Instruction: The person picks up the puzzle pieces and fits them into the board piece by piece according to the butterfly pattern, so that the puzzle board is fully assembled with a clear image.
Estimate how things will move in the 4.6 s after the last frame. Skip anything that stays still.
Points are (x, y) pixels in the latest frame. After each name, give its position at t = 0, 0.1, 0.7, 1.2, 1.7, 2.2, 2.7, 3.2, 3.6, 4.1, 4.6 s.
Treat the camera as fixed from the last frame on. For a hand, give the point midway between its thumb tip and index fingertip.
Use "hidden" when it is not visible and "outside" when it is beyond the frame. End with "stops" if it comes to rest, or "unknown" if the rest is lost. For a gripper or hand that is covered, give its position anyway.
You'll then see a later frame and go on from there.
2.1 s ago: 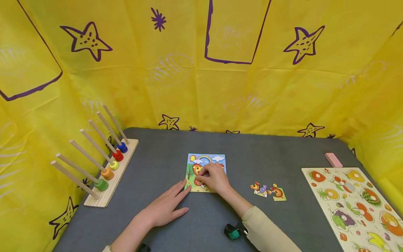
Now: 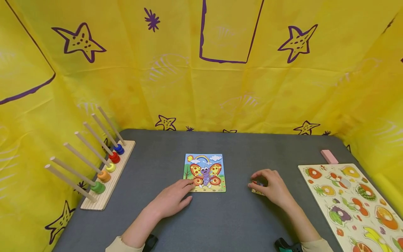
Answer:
purple butterfly body puzzle piece: (256, 190) (256, 190) (256, 186) (238, 184) (211, 182) (204, 181) (203, 181) (203, 181) (203, 181) (205, 182) (206, 184)
left hand: (191, 194) (191, 193) (191, 193) (191, 192) (192, 191) (192, 192) (192, 192) (191, 192) (192, 192) (199, 193) (200, 193)
right hand: (249, 184) (257, 186) (259, 189) (242, 181) (215, 179) (205, 179) (204, 180) (204, 180) (204, 183) (205, 184) (233, 183)

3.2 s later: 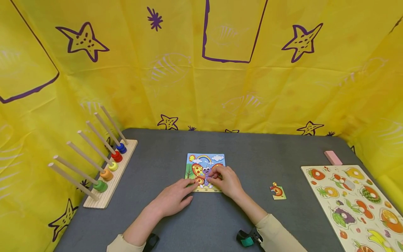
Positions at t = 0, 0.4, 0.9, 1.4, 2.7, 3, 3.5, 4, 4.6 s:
orange wing corner puzzle piece: (278, 192) (278, 192) (278, 192) (278, 192) (275, 192) (252, 186) (222, 181) (217, 182) (216, 182)
left hand: (193, 192) (194, 192) (201, 193) (202, 193) (203, 194) (204, 194) stops
right hand: (206, 180) (206, 183) (207, 184) (234, 183) (273, 191) (253, 184) (224, 179) (218, 179) (218, 180)

